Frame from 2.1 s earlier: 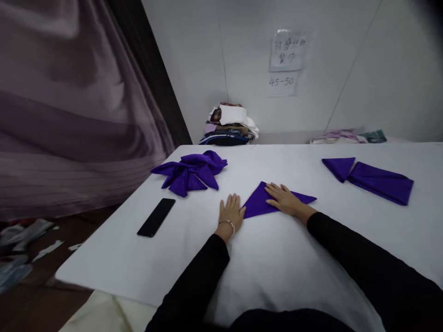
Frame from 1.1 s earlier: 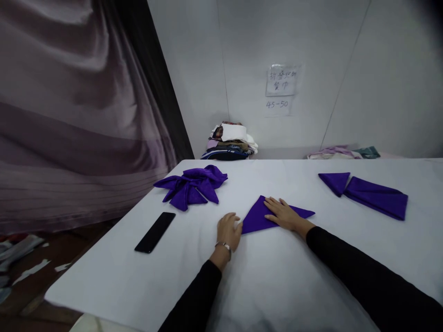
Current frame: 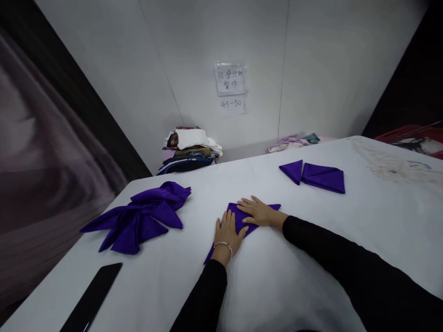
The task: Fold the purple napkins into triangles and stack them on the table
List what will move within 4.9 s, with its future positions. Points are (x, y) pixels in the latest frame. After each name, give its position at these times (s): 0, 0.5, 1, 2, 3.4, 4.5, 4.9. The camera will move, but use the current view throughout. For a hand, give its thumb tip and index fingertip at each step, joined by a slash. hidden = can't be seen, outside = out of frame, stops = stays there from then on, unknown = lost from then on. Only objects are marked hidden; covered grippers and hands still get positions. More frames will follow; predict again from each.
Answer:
left hand: (246, 227)/(234, 213) (246, 226)/(234, 213) (242, 227)/(236, 213) (200, 264)/(196, 248) (250, 233)/(237, 214) (248, 228)/(236, 213) (248, 227)/(235, 213)
right hand: (244, 222)/(237, 206) (271, 195)/(267, 187) (229, 231)/(222, 214) (236, 222)/(230, 208) (237, 222)/(230, 209) (235, 214)/(230, 205) (249, 213)/(244, 201)

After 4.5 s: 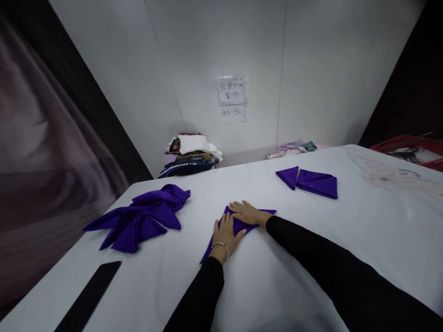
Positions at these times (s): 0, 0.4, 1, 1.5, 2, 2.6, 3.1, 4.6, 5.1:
purple cloth napkin: (235, 225) (235, 225) (239, 223) (237, 226) (247, 244) (251, 239) stops
left hand: (244, 230)/(233, 216) (244, 229)/(232, 216) (239, 223)/(233, 216) (227, 225)/(232, 220) (218, 259)/(232, 253) (230, 249)/(231, 253) (228, 249)/(229, 239) (224, 245)/(223, 240) (223, 245)/(222, 241)
right hand: (232, 216)/(227, 208) (245, 215)/(241, 204) (256, 233)/(246, 222) (234, 240)/(226, 239) (253, 261)/(245, 260) (256, 234)/(253, 227) (256, 221)/(258, 210) (257, 214)/(256, 210) (258, 213)/(257, 212)

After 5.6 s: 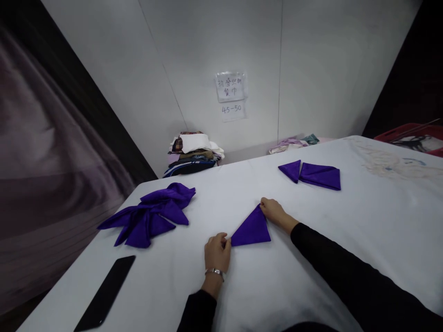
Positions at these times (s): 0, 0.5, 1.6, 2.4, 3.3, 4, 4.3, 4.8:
purple cloth napkin: (254, 230) (256, 229) (254, 236) (254, 236) (254, 236) (254, 236) (255, 233) (247, 221)
left hand: (228, 239)/(228, 235) (238, 230)/(240, 221) (267, 236)/(256, 218) (245, 258)/(230, 238) (245, 250)/(247, 233) (258, 249)/(251, 228) (252, 247)/(251, 228) (236, 221)/(238, 226)
right hand: (262, 205)/(261, 207) (262, 205)/(262, 207) (248, 218)/(245, 206) (248, 219)/(245, 208) unknown

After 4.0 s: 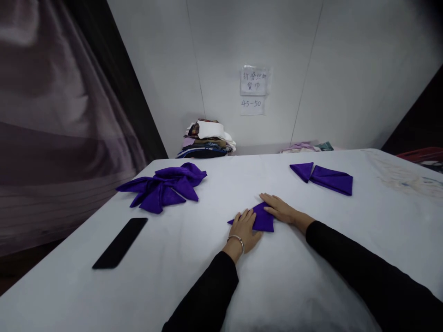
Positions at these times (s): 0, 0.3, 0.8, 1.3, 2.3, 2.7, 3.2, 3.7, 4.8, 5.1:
purple cloth napkin: (260, 219) (260, 217) (255, 204) (254, 214) (248, 214) (248, 214) (248, 214) (248, 215) (252, 212) (252, 212)
left hand: (262, 232)/(257, 213) (256, 229)/(257, 213) (245, 202)/(245, 208) (247, 209)/(244, 202) (258, 226)/(255, 206) (252, 227)/(244, 208) (226, 232)/(223, 220) (218, 230)/(222, 229) (259, 218)/(253, 205) (259, 218)/(253, 205)
right hand: (265, 208)/(259, 196) (274, 213)/(264, 201) (270, 205)/(266, 208) (271, 216)/(274, 217) (253, 227)/(250, 205) (258, 229)/(253, 209) unknown

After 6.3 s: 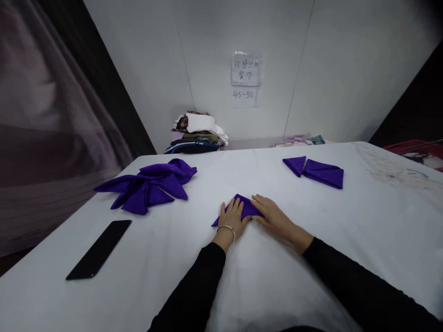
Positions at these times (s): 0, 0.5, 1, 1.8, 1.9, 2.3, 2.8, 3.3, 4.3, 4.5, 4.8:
left hand: (250, 215)/(244, 202) (250, 216)/(243, 202) (252, 209)/(242, 197) (237, 207)/(228, 196) (231, 208)/(223, 198) (209, 217)/(205, 208) (231, 231)/(222, 214) (251, 213)/(245, 199) (251, 210)/(243, 197) unknown
right hand: (255, 217)/(250, 201) (251, 227)/(248, 206) stops

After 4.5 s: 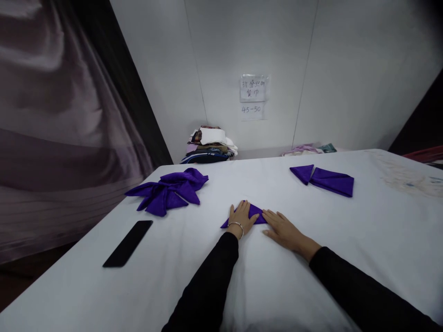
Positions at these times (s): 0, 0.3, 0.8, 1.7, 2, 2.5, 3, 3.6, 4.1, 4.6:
purple cloth napkin: (248, 215) (248, 215) (248, 215) (248, 215) (248, 215) (248, 215) (248, 215) (248, 215) (245, 216) (276, 218)
right hand: (264, 232)/(260, 214) (271, 234)/(267, 216) (288, 221)/(284, 212) (243, 202)/(241, 194) (241, 210)/(239, 198) (239, 215)/(239, 201) (239, 216)/(239, 202) (238, 212)/(237, 198) (246, 210)/(243, 194) (281, 215)/(269, 204)

